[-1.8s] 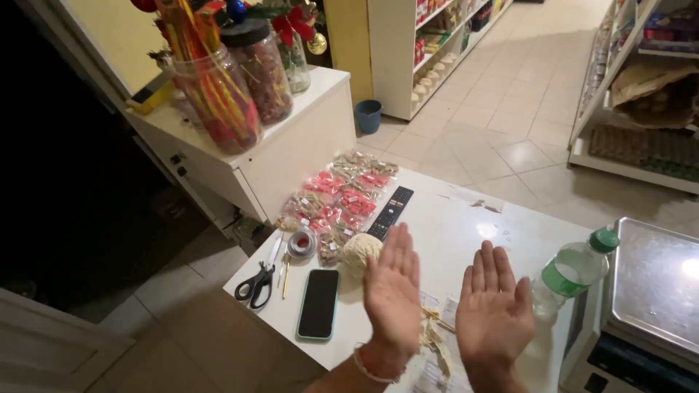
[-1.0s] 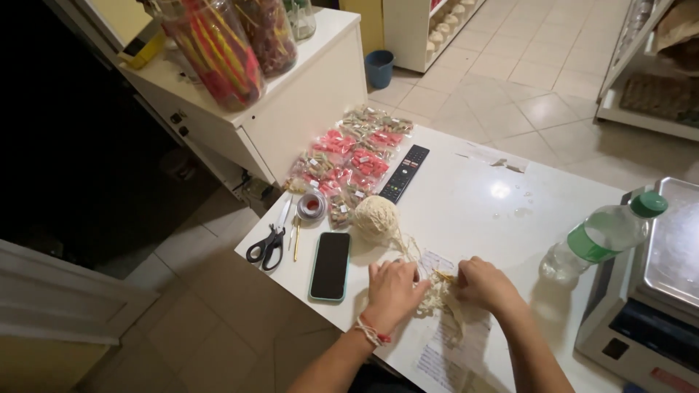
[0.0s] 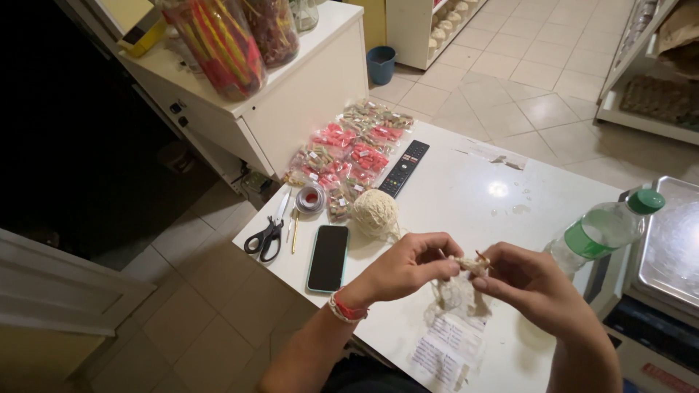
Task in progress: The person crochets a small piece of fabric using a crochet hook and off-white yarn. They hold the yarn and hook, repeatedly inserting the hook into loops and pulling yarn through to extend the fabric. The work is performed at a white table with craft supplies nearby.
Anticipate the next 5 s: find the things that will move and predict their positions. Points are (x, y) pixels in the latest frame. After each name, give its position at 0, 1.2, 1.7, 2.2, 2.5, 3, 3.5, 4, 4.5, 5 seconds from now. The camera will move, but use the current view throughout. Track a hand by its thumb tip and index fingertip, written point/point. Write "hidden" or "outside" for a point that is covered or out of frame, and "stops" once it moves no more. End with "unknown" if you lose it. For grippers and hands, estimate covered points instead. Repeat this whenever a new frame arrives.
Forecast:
gold crochet hook: (481, 258) (543, 284) (529, 277) (510, 288) (511, 283) (517, 286) (523, 289) (516, 294) (506, 282) (530, 284)
off-white crocheted fabric strip: (463, 271) (507, 293) (510, 283) (498, 291) (504, 290) (505, 302) (504, 289) (496, 289) (482, 307) (487, 295)
left hand: (458, 267)/(462, 268) (501, 287)/(511, 298) (498, 274)/(499, 276) (496, 252)/(503, 247) (491, 276)/(498, 298) (491, 314)/(493, 330) (495, 299)/(492, 300) (476, 250)/(479, 244) (497, 296)/(504, 275) (489, 300)/(495, 291)
right hand: (476, 287)/(478, 280) (534, 318)/(530, 299) (524, 304)/(522, 282) (506, 315)/(506, 307) (507, 311)/(503, 301) (505, 317)/(512, 308) (519, 307)/(515, 288) (527, 302)/(528, 304) (517, 286)/(517, 285) (544, 270)/(547, 283)

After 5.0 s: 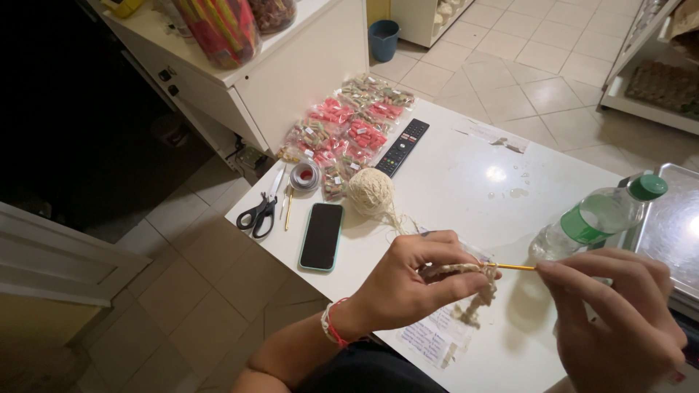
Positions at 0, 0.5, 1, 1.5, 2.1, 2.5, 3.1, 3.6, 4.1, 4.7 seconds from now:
gold crochet hook: (526, 267) (526, 277) (528, 276) (517, 272) (525, 277) (515, 274) (505, 260) (513, 271) (513, 264) (508, 267)
off-white crocheted fabric strip: (481, 277) (472, 280) (471, 279) (473, 276) (465, 269) (474, 257) (480, 264) (477, 272) (480, 255) (485, 281)
left hand: (483, 282)/(490, 273) (473, 286)/(480, 290) (477, 287)/(476, 290) (483, 287)/(485, 285) (485, 280)/(487, 269) (472, 256)/(474, 240) (480, 267)/(487, 248) (482, 283)/(484, 262) (471, 236)/(466, 238) (489, 282)/(490, 264)
right hand: (542, 253)/(544, 266) (539, 269)/(550, 272) (542, 259)/(550, 271) (524, 270)/(529, 268) (539, 275)/(541, 284) (531, 274)/(527, 282) (511, 263)/(520, 259) (519, 269)/(532, 264) (539, 249)/(524, 274) (511, 259)/(524, 265)

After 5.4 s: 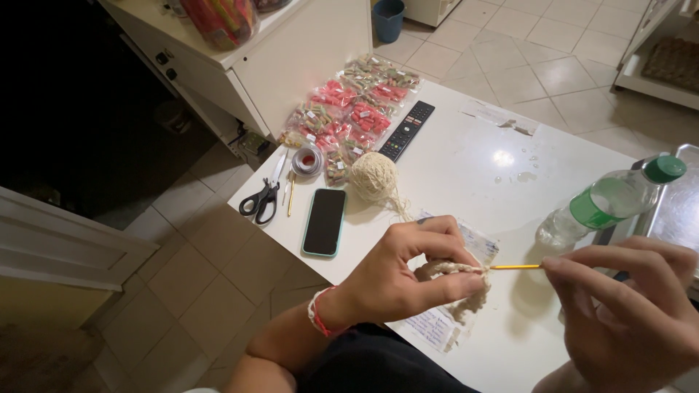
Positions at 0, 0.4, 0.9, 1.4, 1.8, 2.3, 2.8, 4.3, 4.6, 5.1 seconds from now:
gold crochet hook: (533, 266) (517, 265) (523, 268) (519, 264) (509, 255) (517, 253) (526, 270) (510, 255) (535, 261) (541, 278)
off-white crocheted fabric strip: (473, 276) (471, 276) (469, 265) (478, 249) (476, 229) (499, 262) (483, 260) (497, 268) (492, 272) (471, 286)
left hand: (480, 282)/(482, 276) (481, 291)/(486, 276) (484, 276)/(490, 258) (479, 249)/(489, 225) (469, 208)/(455, 227) (488, 259)/(502, 238) (481, 259)/(497, 249) (498, 268)/(508, 254) (490, 279)/(492, 271) (474, 293)/(464, 296)
right hand: (550, 250)/(554, 264) (525, 271)/(529, 254) (535, 258)/(536, 271) (545, 262)/(533, 270) (535, 251)/(519, 266) (521, 252)/(535, 253) (533, 271)/(542, 262) (513, 251)/(532, 255) (541, 248)/(556, 256) (550, 273)/(559, 272)

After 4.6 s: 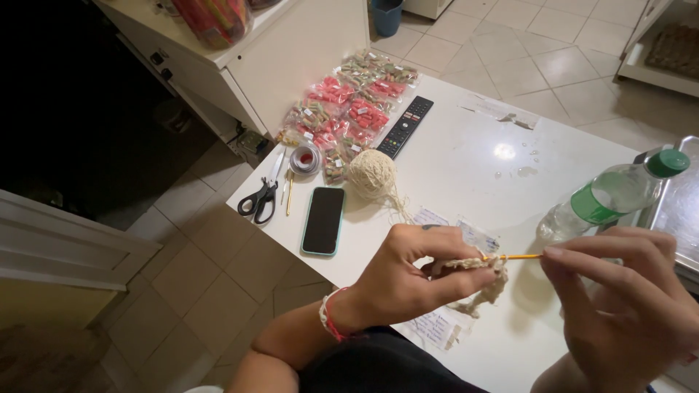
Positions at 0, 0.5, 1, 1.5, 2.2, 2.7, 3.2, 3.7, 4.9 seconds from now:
gold crochet hook: (534, 257) (540, 274) (506, 257) (553, 244) (568, 246) (574, 266) (507, 260) (591, 251) (586, 256)
off-white crocheted fabric strip: (489, 269) (468, 284) (485, 268) (478, 256) (505, 262) (518, 270) (495, 256) (523, 265) (496, 264)
left hand: (488, 277)/(490, 268) (471, 291)/(462, 294) (486, 274)/(487, 269) (470, 226)/(446, 269) (480, 263)/(488, 256) (483, 259)/(492, 249) (488, 264)/(489, 254) (485, 266)/(495, 255) (498, 273)/(499, 259)
right hand: (540, 243)/(555, 252) (549, 269)/(559, 268) (506, 266)/(529, 253) (539, 253)/(518, 215) (555, 244)/(553, 243) (578, 247)/(614, 271) (501, 265)/(523, 273) (595, 242)/(613, 244) (565, 255)/(585, 254)

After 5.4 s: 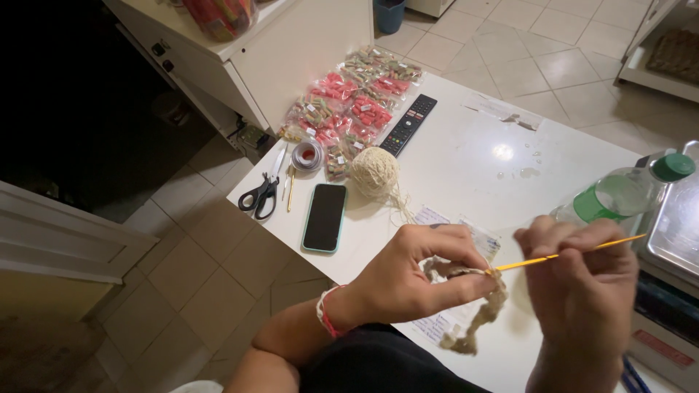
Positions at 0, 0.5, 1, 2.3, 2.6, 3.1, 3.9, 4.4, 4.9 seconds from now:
gold crochet hook: (566, 253) (553, 259) (585, 266) (577, 256) (564, 269) (553, 261) (564, 255) (572, 258) (586, 275)
off-white crocheted fabric strip: (491, 293) (508, 277) (519, 278) (525, 275) (522, 271) (519, 272) (493, 289) (519, 271) (525, 278)
left hand: (492, 284)/(494, 286) (498, 292)/(493, 269) (485, 270)/(491, 262) (491, 266)/(506, 249) (488, 246)/(487, 223) (494, 267)/(510, 245) (489, 288)/(496, 280) (491, 275)/(502, 252) (488, 265)/(501, 255)
right hand: (566, 255)/(570, 251) (540, 264)/(544, 257) (584, 246)/(601, 262) (573, 254)/(588, 255) (560, 253)/(601, 277) (534, 255)/(563, 262) (569, 254)/(579, 251) (569, 257)/(570, 257) (606, 252)/(621, 278)

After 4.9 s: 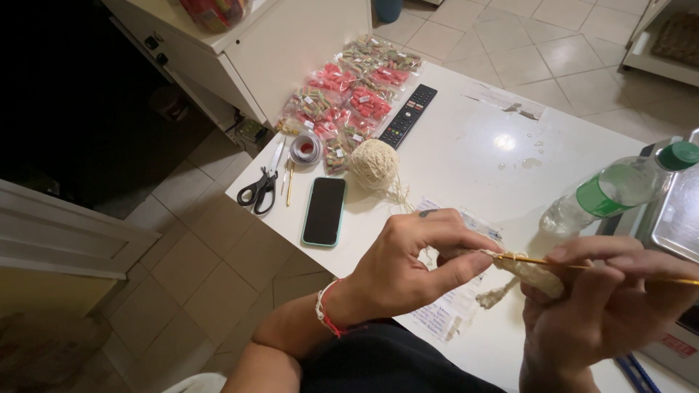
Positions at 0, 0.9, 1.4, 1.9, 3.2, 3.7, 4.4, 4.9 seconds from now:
gold crochet hook: (590, 270) (572, 254) (594, 262) (594, 256) (509, 262) (602, 269) (555, 275) (561, 261)
off-white crocheted fabric strip: (526, 273) (520, 263) (529, 269) (530, 271) (501, 261) (528, 274) (534, 272) (517, 263)
left hand: (488, 260)/(502, 250) (496, 273)/(513, 247) (485, 265)/(495, 259) (486, 266)/(495, 261) (490, 266)/(499, 243) (490, 271)/(511, 252) (496, 251)/(495, 221) (493, 263)/(508, 244)
right hand: (610, 246)/(625, 272) (574, 255)/(580, 256) (606, 259)/(626, 257) (598, 250)/(603, 254) (527, 281)/(522, 281) (616, 264)/(633, 274) (578, 285)/(601, 295) (550, 266)/(563, 256)

